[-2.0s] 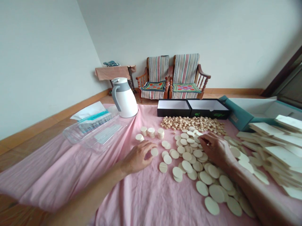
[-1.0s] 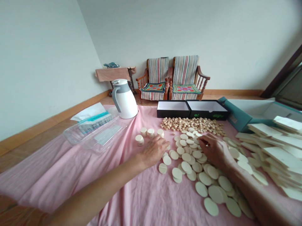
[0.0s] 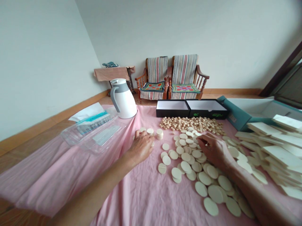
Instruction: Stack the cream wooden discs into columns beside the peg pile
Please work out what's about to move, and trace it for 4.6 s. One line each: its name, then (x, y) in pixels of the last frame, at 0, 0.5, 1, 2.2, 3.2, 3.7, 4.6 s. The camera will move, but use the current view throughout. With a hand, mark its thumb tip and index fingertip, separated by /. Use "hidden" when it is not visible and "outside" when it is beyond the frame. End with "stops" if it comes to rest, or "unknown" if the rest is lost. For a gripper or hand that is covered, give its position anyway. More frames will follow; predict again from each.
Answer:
cream wooden disc: (166, 147) (166, 147) hidden (149, 143) stops
right hand: (199, 141)/(198, 142) (199, 141)/(197, 142) (199, 141)/(197, 142) (199, 141)/(197, 142) (199, 141)/(197, 142) (199, 141)/(197, 142) (186, 151)/(182, 149)

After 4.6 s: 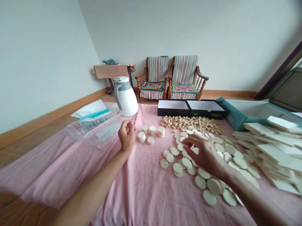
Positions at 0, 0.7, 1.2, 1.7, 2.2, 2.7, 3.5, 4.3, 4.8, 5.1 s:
cream wooden disc: (169, 158) (170, 160) (169, 157) (149, 139) (150, 139) hidden hidden hidden hidden hidden
cream wooden disc: (164, 163) (164, 163) (164, 163) (164, 163) (164, 165) (151, 140) (151, 139) hidden hidden hidden
cream wooden disc: (177, 168) (177, 168) (177, 168) (177, 168) (177, 168) (177, 168) (177, 168) (154, 139) (150, 137) (150, 137)
left hand: (133, 123)/(135, 123) (135, 126)/(137, 128) (136, 126)/(138, 129) (136, 126)/(138, 129) (137, 126)/(139, 130) (133, 126)/(135, 125) (190, 219)/(180, 215) (135, 131)/(139, 125) (134, 131)/(138, 125) (135, 134)/(137, 125)
right hand: (187, 147)/(183, 146) (176, 163)/(169, 161) (170, 160)/(167, 160) (149, 140)/(150, 138) (166, 169)/(163, 169) (154, 142)/(150, 137) (181, 171)/(177, 170) (155, 142)/(154, 138) (165, 151)/(163, 149) (168, 153)/(166, 153)

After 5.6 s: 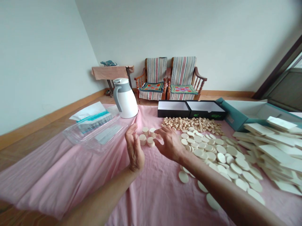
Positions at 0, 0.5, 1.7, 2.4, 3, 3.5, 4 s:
cream wooden disc: (180, 155) (180, 155) (179, 156) (148, 137) (153, 139) (150, 138) (150, 138)
left hand: (136, 135)/(137, 126) (150, 141)/(158, 137) (182, 162)/(187, 155) (151, 139)/(154, 131) (159, 140)/(162, 137) (177, 156)/(182, 149) (171, 148)/(174, 146)
right hand: (157, 139)/(155, 135) (210, 137)/(205, 136) (211, 140)/(206, 139) (210, 140)/(205, 139) stops

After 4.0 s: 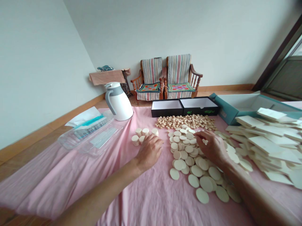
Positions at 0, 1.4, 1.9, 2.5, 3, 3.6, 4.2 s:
cream wooden disc: (177, 155) (177, 155) (174, 149) (164, 145) (155, 143) stops
cream wooden disc: (178, 164) (178, 164) (178, 164) (178, 164) (178, 164) (178, 164) (162, 143)
left hand: (162, 148)/(165, 145) (173, 153)/(179, 149) (174, 153)/(175, 152) (163, 148)/(165, 143) (153, 147)/(158, 140) (154, 159)/(160, 154) (148, 155)/(152, 156)
right hand: (198, 137)/(195, 137) (196, 139)/(193, 138) (196, 139)/(193, 139) (197, 139)/(193, 139) (195, 140)/(192, 140) (181, 173)/(172, 167) (161, 148)/(160, 143)

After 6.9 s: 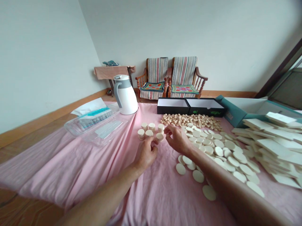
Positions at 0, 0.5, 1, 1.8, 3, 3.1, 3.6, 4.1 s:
cream wooden disc: hidden (182, 135) (179, 134) (175, 132) (160, 134) stops
left hand: (153, 148)/(158, 144) (156, 148)/(160, 148) (157, 147)/(160, 149) (155, 149)/(159, 149) (152, 148)/(157, 144) (152, 148)/(157, 144) (155, 147)/(160, 145) (171, 154)/(179, 148)
right hand: (169, 135)/(165, 133) (189, 137)/(188, 129) (189, 151)/(183, 140) (184, 140)/(180, 138) (172, 142)/(165, 142) (171, 142)/(164, 142) (181, 137)/(174, 137) (200, 136)/(196, 135)

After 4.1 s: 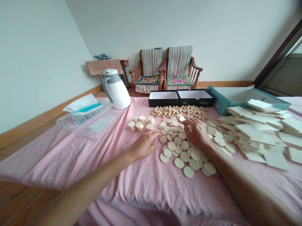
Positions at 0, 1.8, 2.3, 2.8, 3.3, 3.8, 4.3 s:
cream wooden disc: hidden hidden (156, 139) (140, 125) (146, 124) (148, 124) hidden
left hand: (158, 143)/(165, 137) (163, 134)/(168, 133) (156, 140)/(156, 141) (145, 126)/(147, 122) (147, 126)/(148, 125) (147, 129)/(150, 124) (151, 128)/(155, 124)

